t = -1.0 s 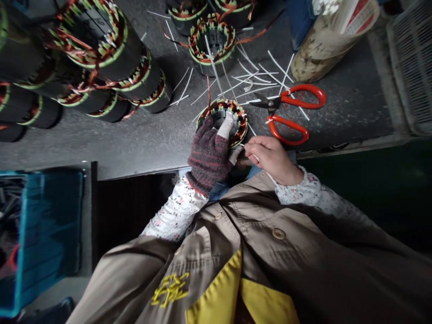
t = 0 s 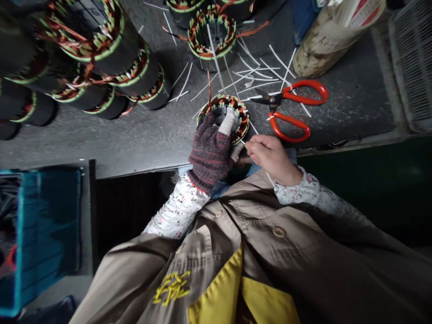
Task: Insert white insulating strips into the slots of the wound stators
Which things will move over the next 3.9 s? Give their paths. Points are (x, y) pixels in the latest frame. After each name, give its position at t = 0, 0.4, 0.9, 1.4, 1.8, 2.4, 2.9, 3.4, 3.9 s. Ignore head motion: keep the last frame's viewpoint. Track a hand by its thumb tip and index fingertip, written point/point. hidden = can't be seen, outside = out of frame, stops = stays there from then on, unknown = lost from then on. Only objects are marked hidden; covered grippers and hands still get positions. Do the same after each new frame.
red-handled scissors: (290, 106) (290, 106) (290, 106) (290, 106) (290, 106) (290, 106) (290, 106) (290, 105) (284, 116)
white plastic tie strip: (257, 159) (258, 157) (254, 150) (245, 142) (248, 139) (241, 143) (256, 146) hidden hidden
left hand: (245, 147)/(237, 113) (242, 145)/(239, 113) (238, 143)/(231, 106) (237, 136)/(245, 125) (238, 139)/(245, 130) (240, 141)/(245, 132) (244, 144)/(234, 145) (244, 148)/(238, 129) (235, 156)/(230, 141)
right hand: (244, 145)/(254, 155) (236, 144)/(248, 148) (237, 145)/(250, 142) (249, 141)/(249, 152) (250, 137)/(252, 149) (245, 147)/(256, 161) (282, 135)/(284, 162) (280, 124)/(274, 111) (268, 123)/(263, 102)

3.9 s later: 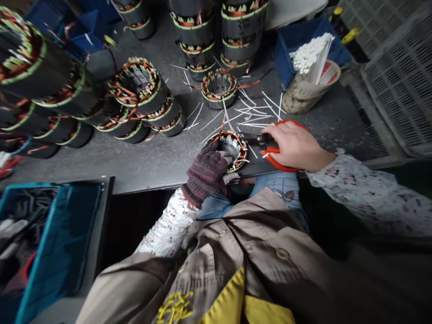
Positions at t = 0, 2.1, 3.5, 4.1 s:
wound stator with green rim: (227, 151) (110, 51) (125, 76) (125, 76)
wound stator with green rim: (219, 88) (219, 88) (218, 144) (220, 147)
red-handled scissors: (277, 143) (278, 135) stops
left hand: (237, 176)/(232, 163) (154, 85)/(135, 69) (234, 164)/(228, 152) (245, 203)/(245, 198)
right hand: (265, 148)/(259, 132) (273, 137)/(274, 133) (292, 113)/(295, 114) (322, 64)/(327, 71)

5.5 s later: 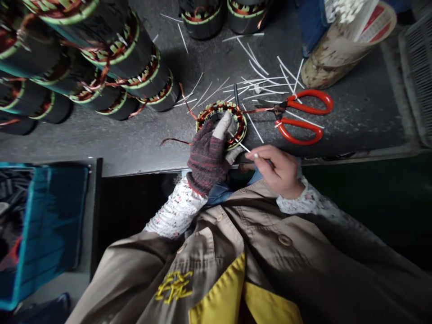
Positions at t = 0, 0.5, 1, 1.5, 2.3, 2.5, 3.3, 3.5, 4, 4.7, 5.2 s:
wound stator with green rim: (222, 127) (220, 127) (222, 126) (224, 126) (226, 134) (229, 133) (235, 125) (235, 125) (240, 125) (228, 127) (228, 126)
white plastic tie strip: (243, 147) (238, 146) (249, 148) (261, 153) hidden hidden (235, 102) (235, 103) hidden hidden hidden
white plastic tie strip: hidden hidden hidden hidden hidden hidden hidden hidden (372, 18) (317, 68) (264, 158)
left hand: (243, 147)/(234, 115) (236, 144)/(240, 138) (236, 146)/(239, 138) (241, 148)/(233, 147) (229, 165)/(211, 136) (230, 162)/(221, 131) (233, 147)/(236, 136) (225, 146)/(233, 141) (241, 155)/(239, 151) (245, 150)/(240, 143) (248, 151)/(243, 118)
right hand: (256, 160)/(251, 164) (241, 144)/(242, 155) (253, 151)/(256, 165) (300, 156)/(300, 177) (213, 137)/(221, 134) (223, 118)/(228, 121) (244, 147)/(245, 146) (243, 150)/(244, 149) (341, 30)/(355, 26) (314, 124)/(314, 123) (276, 176)/(276, 183)

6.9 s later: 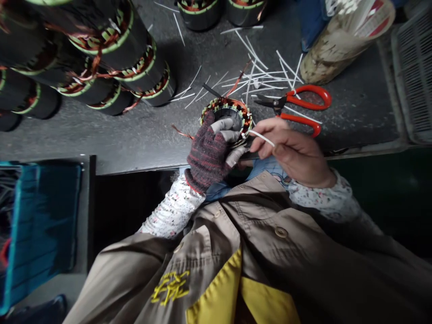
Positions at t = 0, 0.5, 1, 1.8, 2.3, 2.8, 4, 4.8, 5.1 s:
wound stator with green rim: (227, 122) (227, 121) (243, 123) (247, 123) (232, 124) stops
white plastic tie strip: (263, 138) (257, 146) (263, 121) (267, 74) (238, 74) (240, 69) (235, 69) (243, 68) (243, 69)
white plastic tie strip: hidden hidden hidden (378, 3) (272, 140) (251, 144) (257, 152) (268, 150) (262, 153)
left hand: (244, 144)/(241, 135) (242, 143)/(237, 139) (240, 149)/(254, 134) (246, 153)/(247, 148) (250, 149)/(244, 141) (249, 151)/(247, 118) (247, 141)/(249, 137) (249, 143)/(249, 139) (240, 145)/(247, 132)
right hand: (278, 156)/(265, 166) (283, 152)/(279, 169) (267, 119)/(258, 125) (365, 17)/(369, 17) (281, 168)/(277, 173) (259, 145)/(254, 157) (270, 150)/(278, 164) (285, 154)/(279, 170) (282, 156)/(277, 169)

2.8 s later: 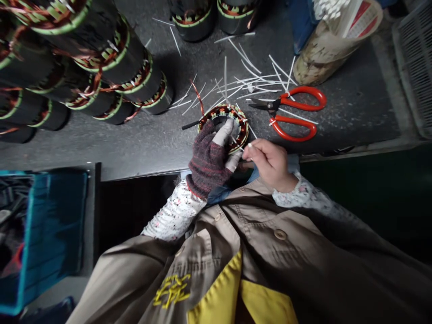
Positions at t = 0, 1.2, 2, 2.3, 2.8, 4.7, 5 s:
wound stator with green rim: (224, 130) (220, 130) (223, 130) (222, 128) (225, 131) (222, 134) (134, 86)
red-handled scissors: (288, 111) (288, 111) (288, 111) (288, 111) (288, 111) (282, 114) (285, 102)
white plastic tie strip: (243, 148) (247, 156) (256, 154) (252, 157) (254, 122) hidden hidden
left hand: (242, 154)/(236, 124) (239, 146)/(241, 142) (241, 148)/(241, 144) (232, 150)/(238, 136) (238, 151)/(233, 123) (235, 157)/(220, 153) (106, 84)/(149, 85)
right hand: (250, 149)/(247, 161) (259, 154)/(269, 167) (271, 158)/(269, 173) (269, 159)/(268, 172) (272, 105)/(263, 123) (274, 119)/(277, 96) (233, 129)/(228, 110)

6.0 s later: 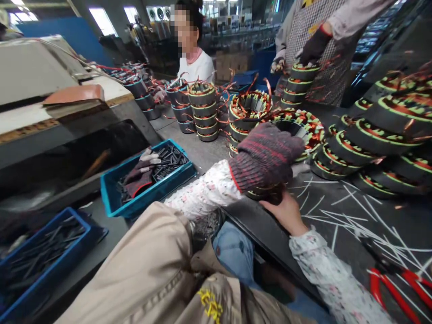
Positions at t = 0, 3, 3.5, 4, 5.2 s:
stack of wound stators: (358, 144) (332, 171) (349, 177) (374, 187) (374, 187)
wound stator with green rim: hidden hidden hidden (342, 229) (312, 236)
right hand: (259, 198)/(271, 178) (341, 224)/(339, 218) (349, 261)/(354, 249) (366, 267)/(366, 261) outside

